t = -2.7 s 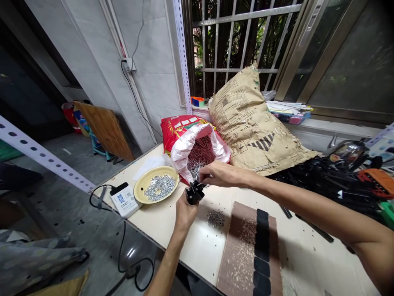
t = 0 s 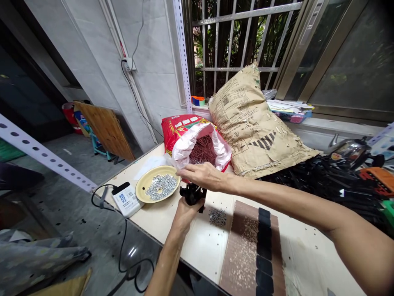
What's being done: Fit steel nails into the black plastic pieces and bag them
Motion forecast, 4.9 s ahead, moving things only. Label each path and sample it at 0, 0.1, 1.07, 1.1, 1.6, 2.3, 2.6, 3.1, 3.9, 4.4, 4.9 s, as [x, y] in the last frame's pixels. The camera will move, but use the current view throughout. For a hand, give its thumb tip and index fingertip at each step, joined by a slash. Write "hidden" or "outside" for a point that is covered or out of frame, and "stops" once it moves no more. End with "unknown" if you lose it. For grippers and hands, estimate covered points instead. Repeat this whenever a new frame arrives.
bunch of black plastic pieces: [193, 193] [193, 195] [184, 191] [184, 191] [185, 187] [200, 187] [203, 182] [209, 173] [210, 163] [207, 165] [210, 166]
left hand: [207, 199]/[201, 196] [207, 200]/[201, 197] [200, 196]/[194, 190] [199, 196]/[194, 190] [200, 192]/[193, 186] [208, 194]/[205, 195] unknown
right hand: [188, 178]/[179, 177] [186, 180]/[178, 179] [203, 167]/[204, 170] [205, 171]/[207, 174] [209, 186]/[210, 188] [204, 167]/[205, 160] [200, 176]/[199, 170] [221, 169]/[210, 169] [213, 175]/[211, 158] [215, 193]/[219, 160] [240, 187]/[238, 168]

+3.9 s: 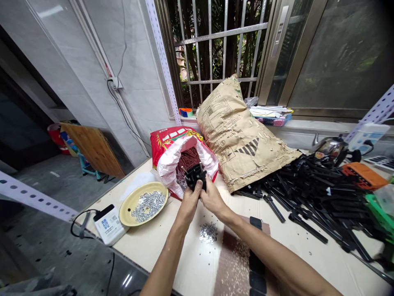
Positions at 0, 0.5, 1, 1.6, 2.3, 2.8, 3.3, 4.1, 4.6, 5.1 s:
bunch of black plastic pieces: [196, 177] [193, 178] [194, 180] [209, 179] [223, 184] [253, 197] [262, 202] [253, 205] stops
black plastic piece with nail: hidden hidden hidden hidden hidden hidden hidden hidden [282, 283] [241, 258]
left hand: [202, 182]/[202, 176] [204, 182]/[200, 180] [210, 183]/[207, 181] [226, 186]/[222, 183] [235, 193]/[231, 187] [252, 203]/[254, 194] [260, 208]/[259, 192] unknown
right hand: [198, 189]/[196, 171] [199, 209]/[204, 173] [224, 200]/[223, 179] [222, 196]/[219, 192] [251, 195]/[252, 191] [286, 214]/[287, 214] [288, 219]/[286, 212] [289, 237]/[286, 204] [282, 255]/[270, 272] [261, 254]/[247, 279]

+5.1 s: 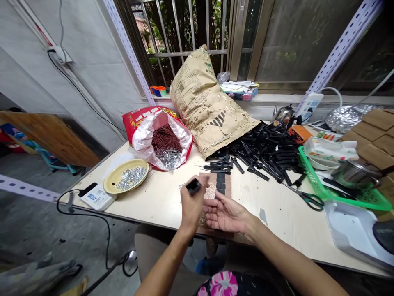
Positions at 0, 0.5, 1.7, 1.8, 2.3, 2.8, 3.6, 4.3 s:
black plastic piece with nail: [193, 187] [238, 201] [224, 199] [225, 199] [233, 201] [242, 201] [245, 200] [247, 192]
left hand: [208, 180]/[207, 190] [200, 212]/[203, 196] [184, 191]/[183, 193] [186, 190]/[185, 193] [193, 191]/[191, 192] [203, 192]/[200, 193] [206, 194]/[205, 194] [208, 192]/[206, 194]
right hand: [215, 190]/[203, 204] [235, 176]/[231, 175] [198, 196]/[190, 192] [198, 196]/[190, 192] [203, 196]/[198, 193] [210, 195]/[210, 197] [214, 195]/[212, 197] [214, 193]/[215, 194]

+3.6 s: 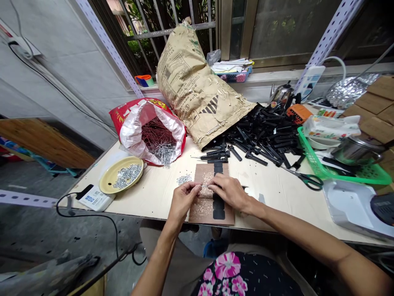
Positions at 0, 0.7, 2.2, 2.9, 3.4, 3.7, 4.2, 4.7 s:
black plastic piece with nail: [242, 188] [243, 181] [243, 192] [248, 186] [250, 182] [250, 188] [266, 194] [279, 198]
left hand: [202, 186]/[201, 186] [203, 185]/[202, 186] [207, 187]/[205, 188] [206, 188]/[207, 177] [206, 189]/[207, 178] [206, 188]/[207, 178] [203, 189]/[205, 178] [172, 182]/[174, 180]
right hand: [210, 186]/[209, 188] [211, 184]/[212, 185] [213, 189]/[212, 190] [226, 184]/[226, 189] [222, 181]/[224, 178] [221, 191]/[222, 192] [233, 172]/[234, 172] [198, 154]/[198, 156]

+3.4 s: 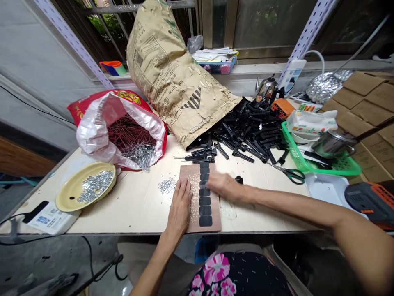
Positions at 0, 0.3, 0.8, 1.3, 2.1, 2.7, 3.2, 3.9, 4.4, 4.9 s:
black plastic piece with nail: [237, 181] [237, 187] [252, 191] [267, 195] stops
black plastic piece with nail: hidden hidden hidden [190, 153] [193, 176] [200, 183] [208, 183] [212, 188] [228, 182] [237, 187]
left hand: [191, 195]/[191, 182] [191, 195]/[192, 182] [188, 196]/[189, 183] [150, 192]/[153, 188] [152, 189]/[153, 191] [159, 185]/[160, 185] [167, 185]/[168, 184] [170, 187]/[171, 186] [176, 188]/[176, 180] [190, 195]/[189, 181]
right hand: [208, 185]/[210, 181] [207, 197]/[208, 197] [219, 175]/[220, 175] [181, 155]/[181, 157] [175, 180]/[170, 179] [174, 185]/[169, 185] [179, 185]/[181, 185] [182, 187]/[184, 187] [198, 179]/[198, 180] [209, 185]/[213, 186]

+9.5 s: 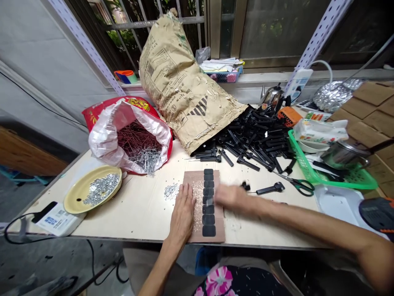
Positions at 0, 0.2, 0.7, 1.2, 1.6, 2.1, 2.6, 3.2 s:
black plastic piece with nail: [244, 187] [240, 201] [258, 189] [264, 190] [269, 191] [275, 192] stops
black plastic piece with nail: hidden hidden hidden hidden [203, 158] [199, 163] [186, 185] [186, 186]
left hand: [195, 201]/[192, 184] [194, 200]/[193, 185] [195, 200]/[193, 185] [192, 200]/[191, 185] [161, 190]/[164, 187] [162, 193]/[164, 194] [158, 187]/[159, 188] [160, 190]/[159, 186]
right hand: [218, 200]/[218, 204] [216, 192]/[217, 197] [229, 192]/[229, 194] [209, 164]/[211, 166] [197, 160]/[199, 163] [196, 167]/[190, 166] [170, 188]/[166, 186] [169, 188]/[171, 187]

